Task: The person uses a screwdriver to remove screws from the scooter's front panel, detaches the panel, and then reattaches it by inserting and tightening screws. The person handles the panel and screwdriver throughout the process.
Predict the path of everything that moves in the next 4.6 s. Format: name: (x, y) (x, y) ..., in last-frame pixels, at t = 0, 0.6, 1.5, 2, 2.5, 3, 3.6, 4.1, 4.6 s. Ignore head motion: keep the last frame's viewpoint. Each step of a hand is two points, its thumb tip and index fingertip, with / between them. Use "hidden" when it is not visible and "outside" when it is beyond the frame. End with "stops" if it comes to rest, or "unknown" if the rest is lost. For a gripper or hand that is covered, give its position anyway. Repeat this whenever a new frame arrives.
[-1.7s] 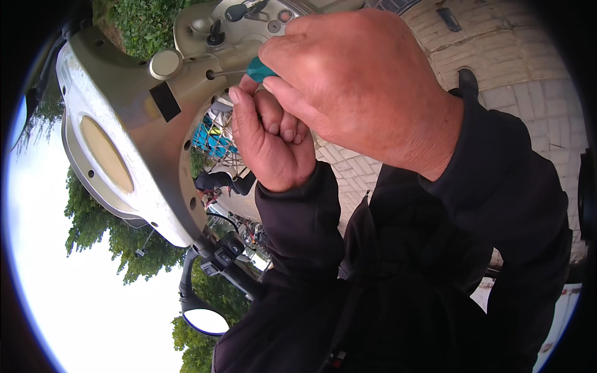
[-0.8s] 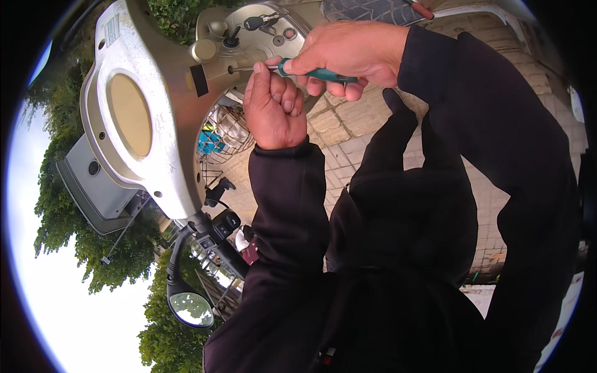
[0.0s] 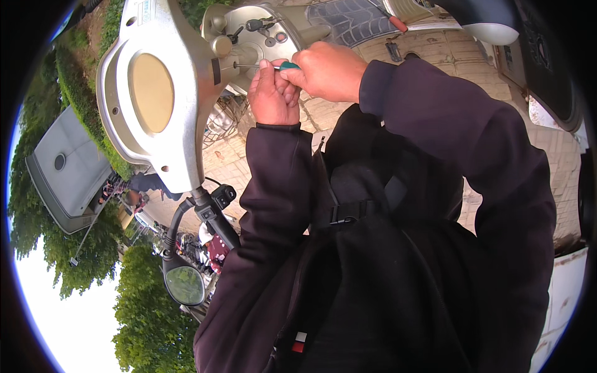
teal-handled screwdriver: (285, 67) (291, 70) (290, 70) (287, 57) (279, 62) (284, 74) (281, 78) (286, 88) (286, 77)
left hand: (260, 63)/(282, 64) (277, 56)/(288, 66) (269, 52)/(287, 65) (263, 40)/(287, 51) (259, 51)/(287, 57) (261, 62)/(287, 68) (258, 68)/(283, 76) (265, 74)/(288, 84) (261, 69)/(282, 79)
right hand: (290, 74)/(306, 78) (299, 88)/(309, 92) (306, 86)/(315, 84) (295, 74)/(317, 75) (300, 67)/(305, 57) (303, 84)/(309, 75) (300, 84)/(318, 85) (303, 102)/(315, 96) (297, 87)/(309, 90)

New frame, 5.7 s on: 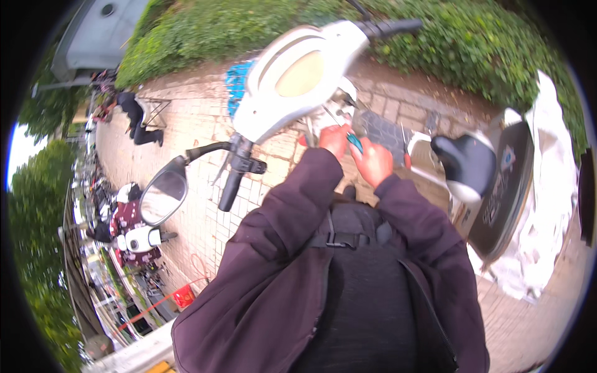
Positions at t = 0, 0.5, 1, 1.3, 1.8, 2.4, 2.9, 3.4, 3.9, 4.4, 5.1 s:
teal-handled screwdriver: (352, 138) (359, 137) (360, 137) (362, 136) (365, 136) (365, 139) (363, 142) (348, 140) (342, 135) stops
right hand: (352, 146)/(361, 150) (359, 147)/(361, 149) (366, 136)/(360, 151) (358, 143)/(363, 147) (357, 142)/(365, 144) (360, 149)/(367, 146) (355, 151)/(364, 148) (350, 151)/(356, 151) (349, 139)/(346, 152) (348, 141)/(339, 153) (346, 147)/(344, 151)

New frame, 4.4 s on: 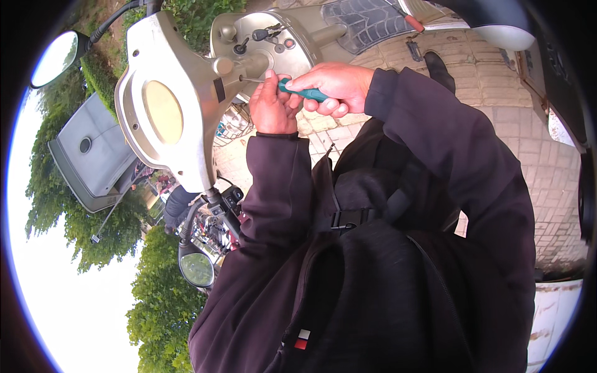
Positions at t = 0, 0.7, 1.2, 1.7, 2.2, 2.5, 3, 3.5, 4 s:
left hand: (267, 72)/(285, 78) (268, 73)/(287, 82) (270, 70)/(283, 83) (272, 68)/(288, 74) (276, 66)/(290, 81) (279, 68)/(296, 84) (275, 71)/(289, 88) (282, 73)/(294, 88) (264, 78)/(285, 82)
right hand: (288, 88)/(296, 105) (298, 91)/(305, 93) (288, 80)/(300, 105) (294, 82)/(317, 94) (292, 100)/(314, 88) (301, 88)/(316, 94) (295, 87)/(304, 106) (297, 100)/(317, 98) (303, 100)/(314, 84)

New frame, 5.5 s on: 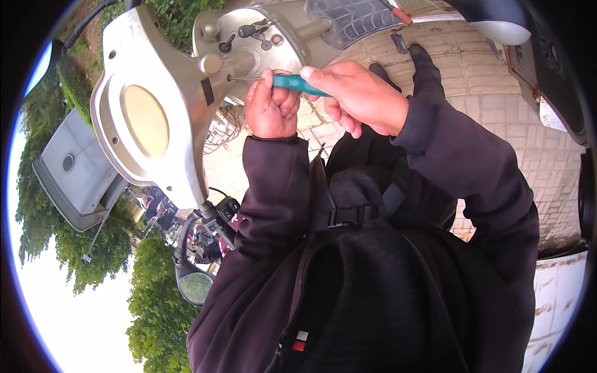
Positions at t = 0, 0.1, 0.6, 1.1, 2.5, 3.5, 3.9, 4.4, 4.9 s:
teal-handled screwdriver: (279, 81) (277, 82) (276, 83) (280, 81) (282, 76) (285, 76) (278, 78) (280, 74) (293, 64)
left hand: (262, 69)/(286, 74) (259, 71)/(286, 74) (257, 72)/(280, 76) (261, 68)/(279, 81) (262, 66)/(278, 76) (266, 63)/(283, 76) (259, 68)/(268, 83) (244, 81)/(252, 67) (227, 83)/(233, 68)
right hand: (305, 75)/(322, 97) (304, 90)/(321, 88) (288, 88)/(296, 84) (290, 77)/(301, 86) (295, 87)/(301, 61) (296, 87)/(309, 71) (306, 91)/(310, 63) (309, 83)/(312, 57) (322, 70)/(324, 56)

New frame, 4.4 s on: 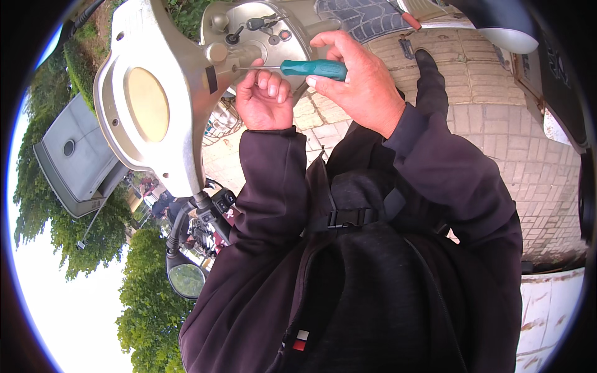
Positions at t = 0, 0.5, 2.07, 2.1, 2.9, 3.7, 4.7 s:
teal-handled screwdriver: (285, 67) (300, 58) (435, 75) (441, 78) (467, 109) (466, 100) (456, 95)
handful of small metal screws: hidden hidden (338, 59) (343, 58) hidden (359, 19) (354, 22)
left hand: (249, 73)/(258, 59) (232, 74)/(239, 60) (307, 47)/(330, 35) (315, 45)/(339, 34) (360, 32)/(363, 33) (357, 20)/(357, 14) (333, 25)/(348, 30)
right hand: (314, 77)/(318, 52) (328, 66)/(331, 52) (452, 75)/(451, 72) (459, 80)/(459, 77) (480, 111)/(480, 113) (479, 105)/(478, 106) (469, 99)/(468, 99)

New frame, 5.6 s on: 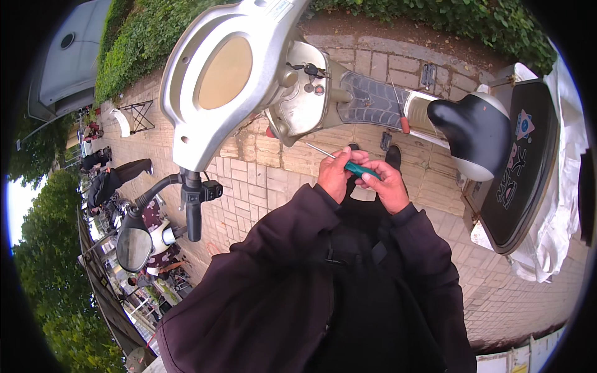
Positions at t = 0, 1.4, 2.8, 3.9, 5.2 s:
teal-handled screwdriver: (349, 166) (245, 161) (173, 121) (170, 83) (176, 125)
silver scooter handlebar panel: (224, 75) (230, 77) (213, 72) (218, 69) (181, 79)
left hand: (348, 148)/(361, 154) (213, 146)/(231, 130) (175, 103)/(179, 121) (187, 57)/(184, 84) (183, 102)/(168, 106)
right hand: (367, 173)/(363, 166) (289, 25)/(287, 30) outside (304, 2)/outside (226, 19)/(222, 12)

